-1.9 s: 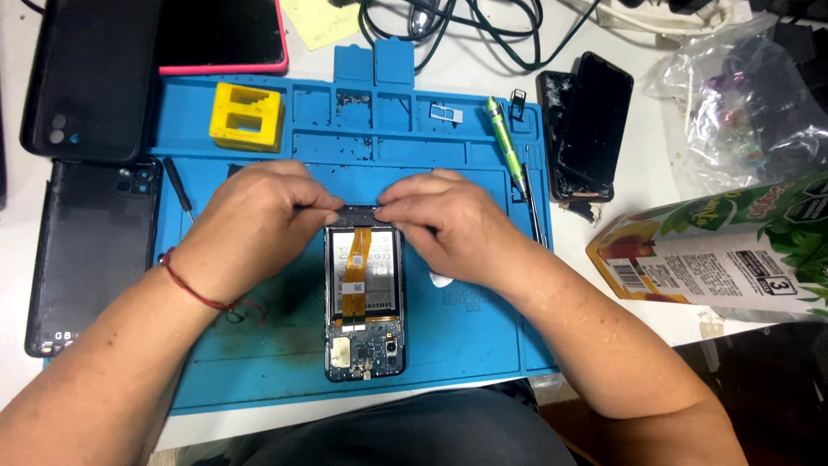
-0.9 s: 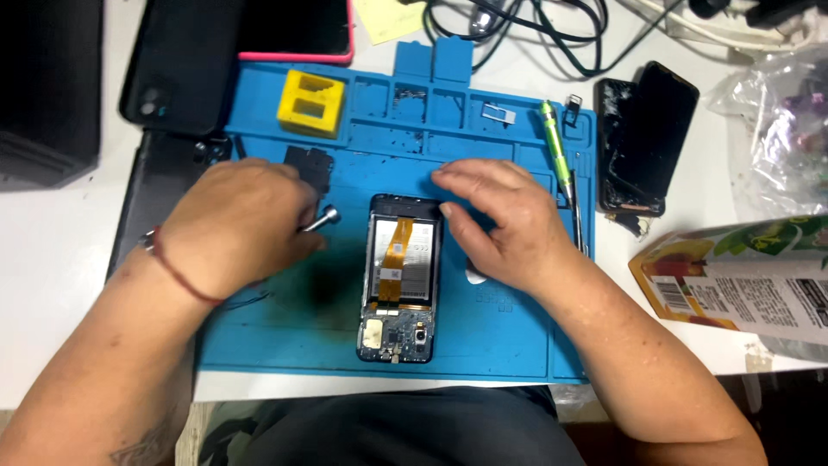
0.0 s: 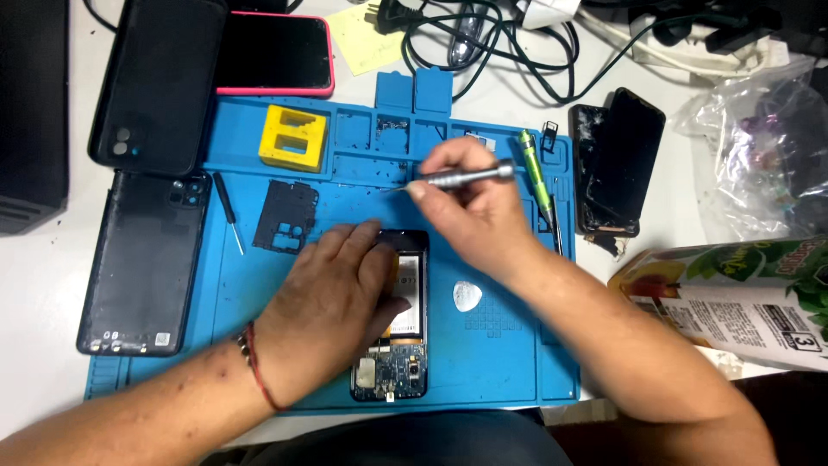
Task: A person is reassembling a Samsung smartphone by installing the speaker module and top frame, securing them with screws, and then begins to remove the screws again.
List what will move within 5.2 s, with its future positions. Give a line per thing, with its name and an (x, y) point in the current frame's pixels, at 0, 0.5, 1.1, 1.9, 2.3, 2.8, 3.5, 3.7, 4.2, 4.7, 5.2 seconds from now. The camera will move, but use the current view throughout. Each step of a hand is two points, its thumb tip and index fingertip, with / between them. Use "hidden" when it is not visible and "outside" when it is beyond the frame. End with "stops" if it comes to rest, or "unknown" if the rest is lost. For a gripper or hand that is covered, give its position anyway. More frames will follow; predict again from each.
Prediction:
silver precision screwdriver: (459, 177) (411, 212) (405, 216) (401, 215) (403, 212) (470, 210) (477, 220) (472, 221) (416, 223) stops
left hand: (402, 306)/(388, 258) (379, 289)/(385, 255) (383, 297)/(385, 257) (380, 296)/(378, 266) (378, 298)/(375, 268) (385, 304)/(366, 274) (385, 305)/(385, 251) (369, 282)/(358, 261) (355, 307)/(377, 257) stops
right hand: (414, 193)/(425, 178) (382, 222)/(380, 204) (376, 225)/(374, 205) (373, 224)/(372, 205) (374, 222)/(374, 203) (429, 226)/(426, 210) (447, 229)/(444, 222) (437, 233)/(444, 215) (409, 237)/(401, 204) (402, 239)/(392, 207) (408, 235)/(398, 205)

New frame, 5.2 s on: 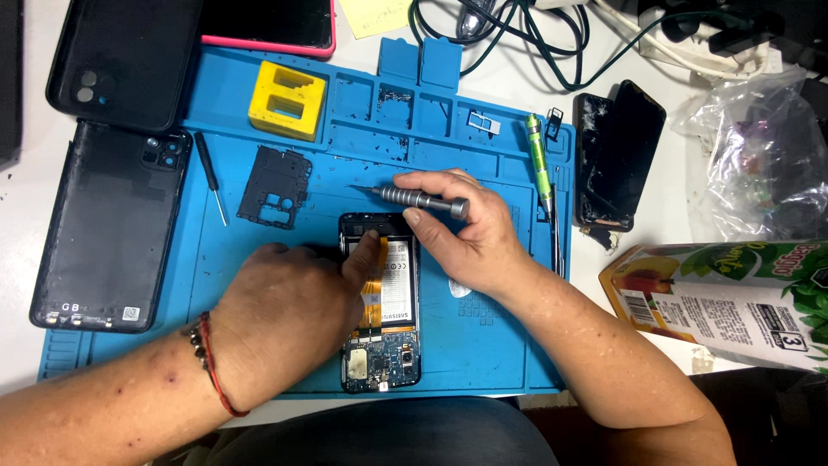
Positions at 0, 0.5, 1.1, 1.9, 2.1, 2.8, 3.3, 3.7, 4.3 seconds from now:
silver precision screwdriver: (417, 199) (410, 200) (445, 189) (290, 47) (287, 49) (323, 86) (313, 93) (309, 118) (402, 79)
right hand: (411, 212)/(401, 179) (407, 216)/(395, 183) (426, 200)/(426, 176) (271, 78)/(272, 78) (266, 74)/(269, 81) (340, 72)/(333, 72) (326, 76)/(320, 81) (279, 138)/(275, 102) (355, 102)/(342, 90)

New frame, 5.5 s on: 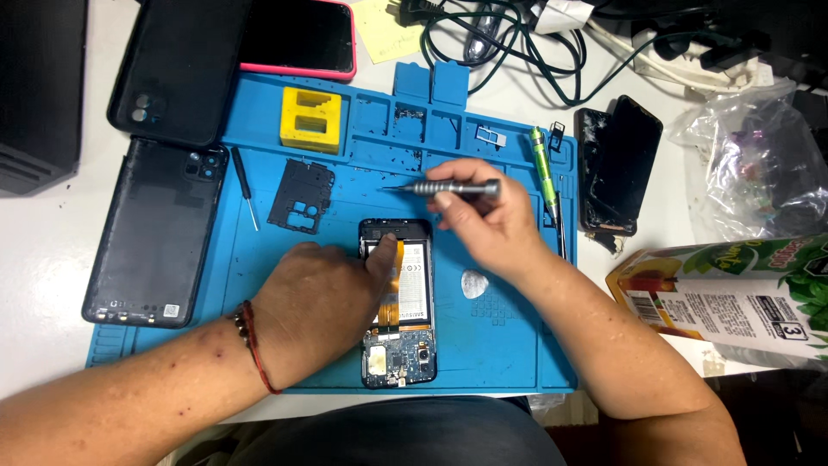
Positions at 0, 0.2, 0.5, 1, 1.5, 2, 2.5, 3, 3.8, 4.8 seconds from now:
silver precision screwdriver: (446, 188) (461, 184) (458, 202) (454, 217) (456, 230) (496, 201) (479, 208) (498, 193) (497, 192) (470, 204)
left hand: (369, 283)/(380, 248) (378, 276)/(384, 250) (391, 248)/(381, 216) (386, 239)/(392, 234) (388, 244)/(394, 234) (393, 253)/(394, 227) (386, 267)/(387, 254) (382, 271)/(387, 253) stops
right hand: (438, 193)/(430, 174) (460, 188)/(447, 173) (463, 206)/(448, 192) (456, 224)/(440, 209) (449, 238)/(439, 222) (478, 210)/(470, 199) (464, 214)/(459, 202) (482, 203)/(476, 197) (479, 197)/(475, 192) (452, 209)/(448, 202)

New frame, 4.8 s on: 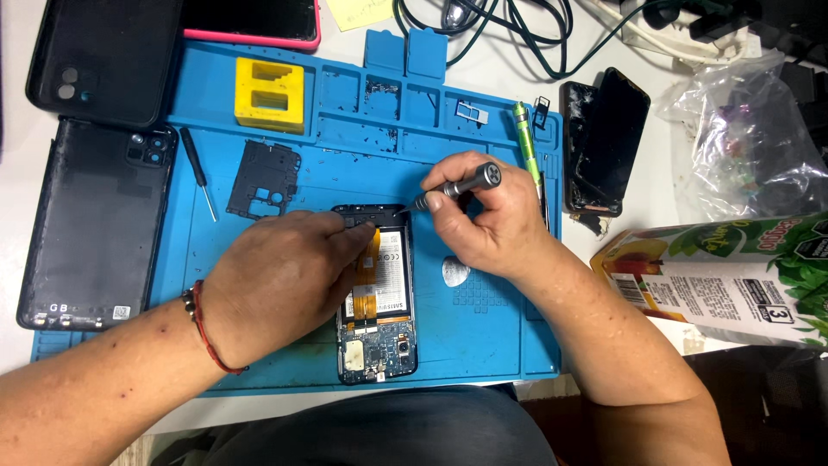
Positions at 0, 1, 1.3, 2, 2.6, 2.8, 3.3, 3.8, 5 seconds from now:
silver precision screwdriver: (453, 189) (457, 190) (449, 191) (438, 195) (442, 195) (443, 195) (434, 201) (402, 208) (418, 182)
left hand: (364, 266)/(370, 236) (364, 266)/(370, 236) (365, 267)/(369, 236) (364, 265)/(370, 233) (364, 265)/(368, 236) (366, 265)/(367, 240) (365, 264)/(369, 239) (390, 204)/(398, 156) (434, 186)/(436, 167)
right hand: (434, 195)/(430, 186) (437, 194)/(433, 187) (426, 199)/(422, 186) (416, 202)/(412, 189) (420, 202)/(416, 190) (420, 201)/(418, 191) (411, 207)/(409, 195) (373, 216)/(407, 210) (449, 218)/(430, 134)

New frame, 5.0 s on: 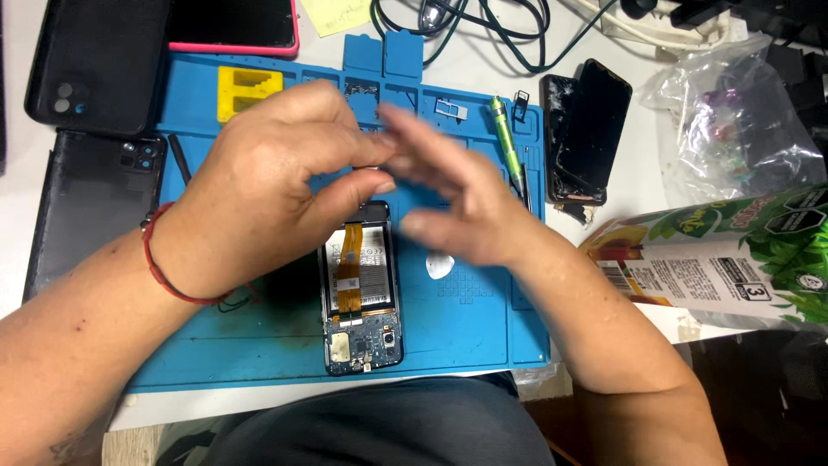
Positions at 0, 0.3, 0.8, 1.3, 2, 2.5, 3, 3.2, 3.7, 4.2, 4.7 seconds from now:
silver precision screwdriver: (375, 173) (399, 185) (401, 194) (442, 143) (388, 167) (376, 174) stops
left hand: (390, 177)/(392, 159) (401, 184)/(405, 160) (411, 194)/(417, 167) (386, 187)/(388, 130) (353, 260)/(367, 206) (346, 269)/(361, 210) (343, 276)/(362, 213) (344, 275)/(363, 212) (344, 276)/(362, 213) (345, 272)/(362, 212) (346, 270)/(361, 210)
right hand: (412, 209)/(393, 129) (408, 206)/(385, 137) (391, 211)/(382, 155) (407, 167)/(401, 150) (377, 179)/(377, 156) (364, 186)/(359, 161) stops

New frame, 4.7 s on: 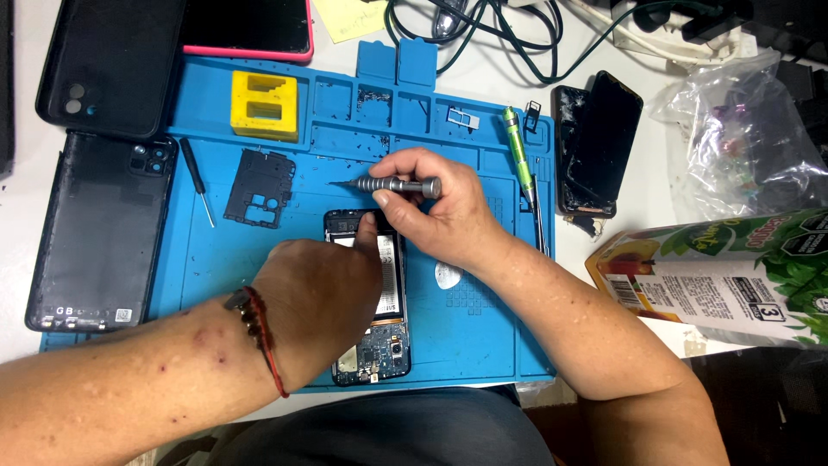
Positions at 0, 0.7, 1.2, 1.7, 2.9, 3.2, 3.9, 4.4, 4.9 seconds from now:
silver precision screwdriver: (393, 185) (330, 120) (304, 92) (384, 173) (427, 178) stops
left hand: (354, 278)/(369, 218) (342, 287)/(365, 224) (343, 298)/(373, 225) (352, 290)/(369, 222) (347, 240)/(321, 250) (352, 240)/(329, 249) (364, 237)/(343, 241) (369, 233)/(350, 236) (375, 228)/(359, 228)
right hand: (380, 195)/(376, 173) (324, 131)/(313, 107) (298, 101)/(287, 84) (382, 169)/(374, 161) (431, 153)/(426, 168) (424, 157)/(422, 172) (422, 156)/(422, 170) (422, 157)/(422, 170) (422, 165)/(421, 172)

